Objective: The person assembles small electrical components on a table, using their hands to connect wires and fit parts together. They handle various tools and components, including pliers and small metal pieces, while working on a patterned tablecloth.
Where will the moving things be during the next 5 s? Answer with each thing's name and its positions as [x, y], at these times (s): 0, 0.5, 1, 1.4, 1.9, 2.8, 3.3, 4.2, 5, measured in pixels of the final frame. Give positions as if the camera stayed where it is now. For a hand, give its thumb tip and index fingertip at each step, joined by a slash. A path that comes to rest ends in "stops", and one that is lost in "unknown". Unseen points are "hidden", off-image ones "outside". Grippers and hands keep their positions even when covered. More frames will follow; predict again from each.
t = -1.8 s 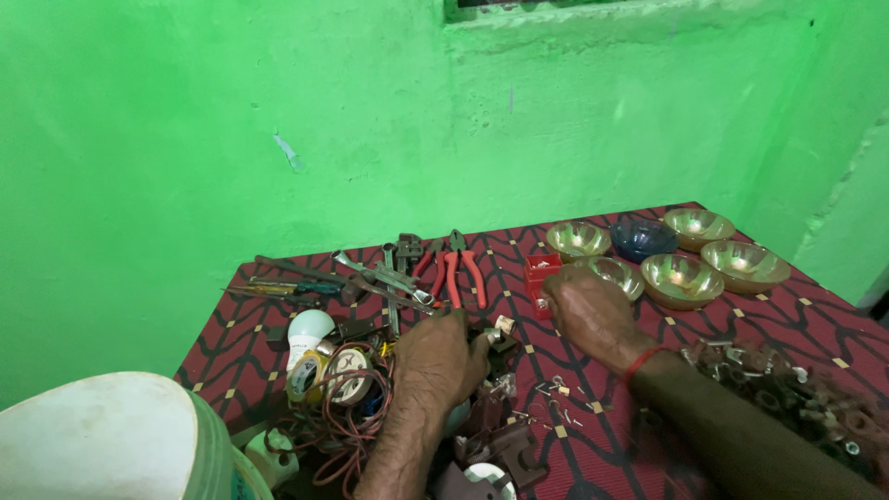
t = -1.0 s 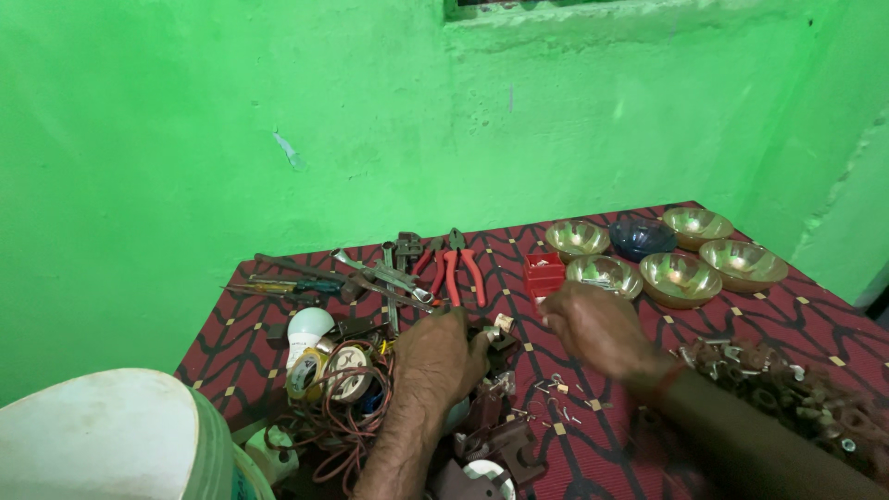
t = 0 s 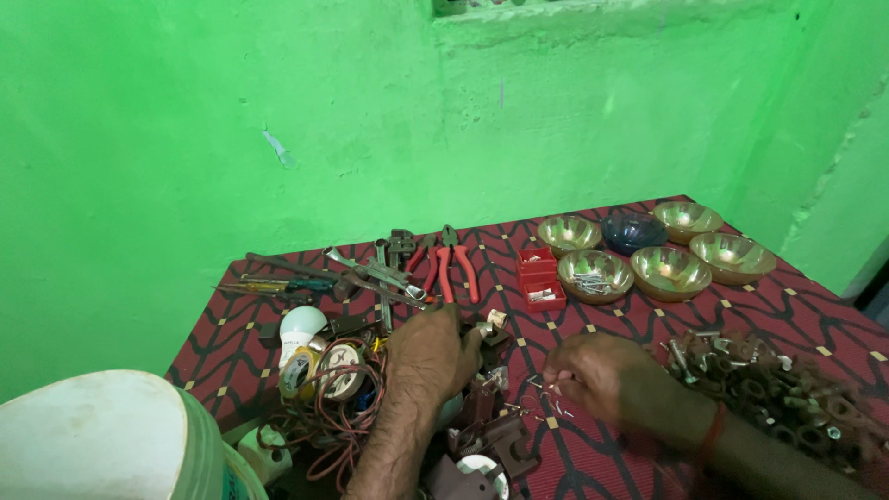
small metal screw hook: [550, 374] [550, 374] [550, 374] [550, 374] [550, 374] [549, 372] [561, 360] [586, 270] hidden
small silver metal fastener: [547, 385] [549, 372] [576, 299] hidden hidden hidden hidden hidden hidden
right hand: [558, 389]/[551, 373] [561, 373]/[555, 363] [584, 294]/[582, 296] [588, 280]/[584, 273] [577, 315]/[569, 316] [556, 373]/[547, 358] [565, 357]/[560, 350] [593, 261]/[589, 258] [556, 361]/[549, 354]

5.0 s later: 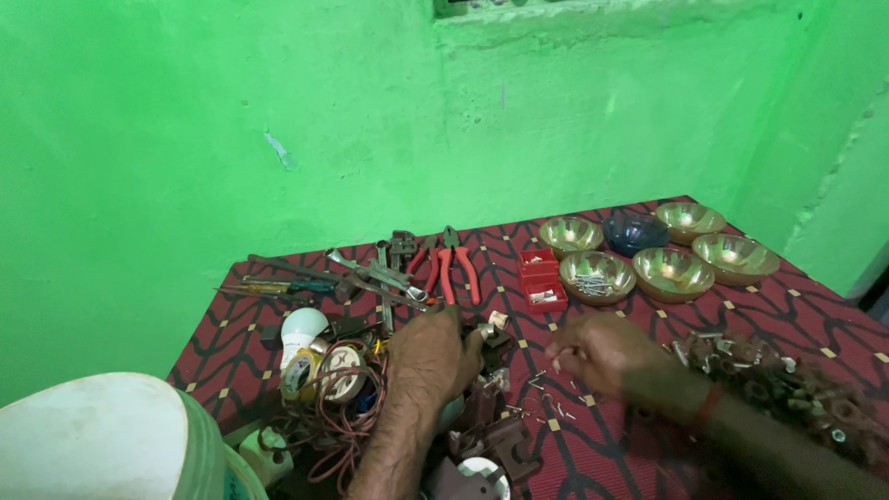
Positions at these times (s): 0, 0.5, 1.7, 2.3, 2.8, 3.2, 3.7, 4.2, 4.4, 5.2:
small silver screw: [538, 375] [539, 374] [548, 294] hidden hidden hidden hidden hidden hidden hidden
right hand: [558, 362]/[551, 355] [551, 376]/[542, 364] [552, 297]/[554, 292] [557, 291]/[556, 294] [557, 287]/[553, 293] [561, 352]/[556, 345] [560, 372]/[553, 358] [561, 365]/[554, 351] [564, 335]/[561, 335] [551, 287]/[547, 300]

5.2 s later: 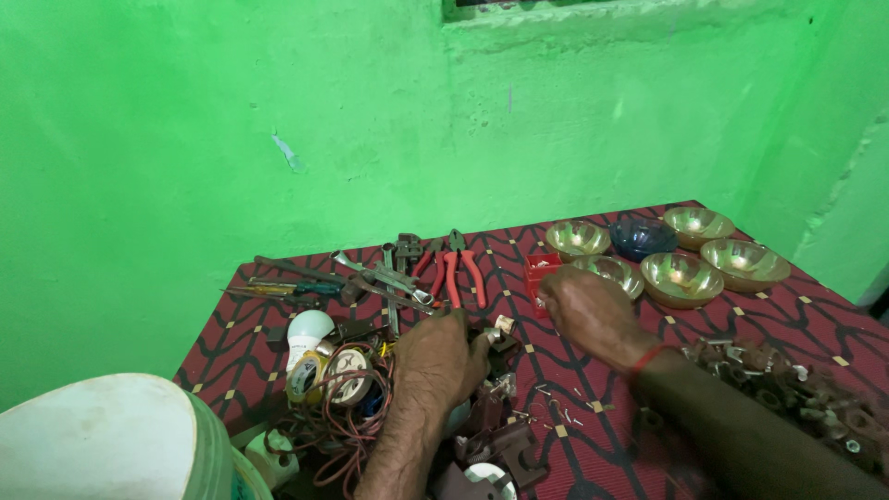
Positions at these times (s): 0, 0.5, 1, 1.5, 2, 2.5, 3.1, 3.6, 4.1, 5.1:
right hand: [558, 292]/[554, 305] [548, 298]/[550, 303] [549, 313]/[551, 323] [555, 386]/[548, 375] [552, 391]/[541, 371] [552, 396]/[543, 380] [541, 393]/[539, 381] [555, 399]/[540, 369] [559, 376]/[546, 366] [563, 287]/[553, 289]

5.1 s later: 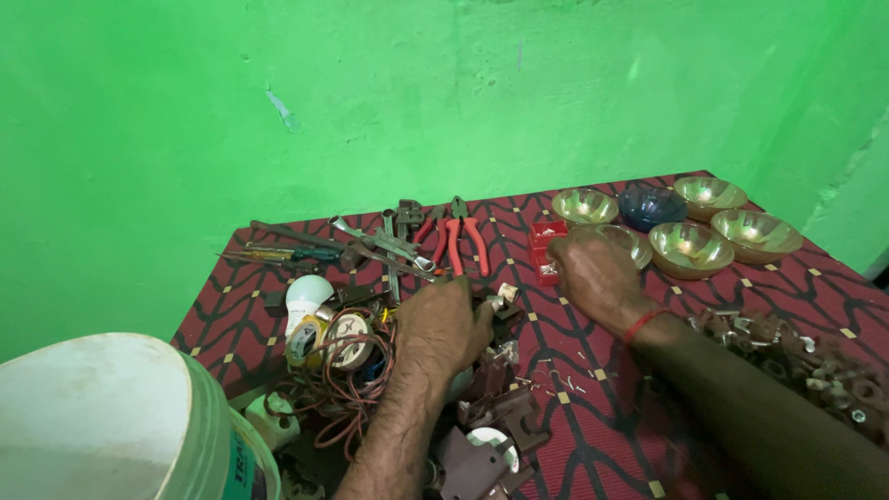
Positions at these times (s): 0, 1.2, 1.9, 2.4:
thin silver screw: [545, 360] [546, 359] [545, 357] [561, 293]
right hand: [568, 254]/[557, 257] [557, 365]/[547, 350] [553, 363]/[548, 350] [565, 288]/[565, 285]

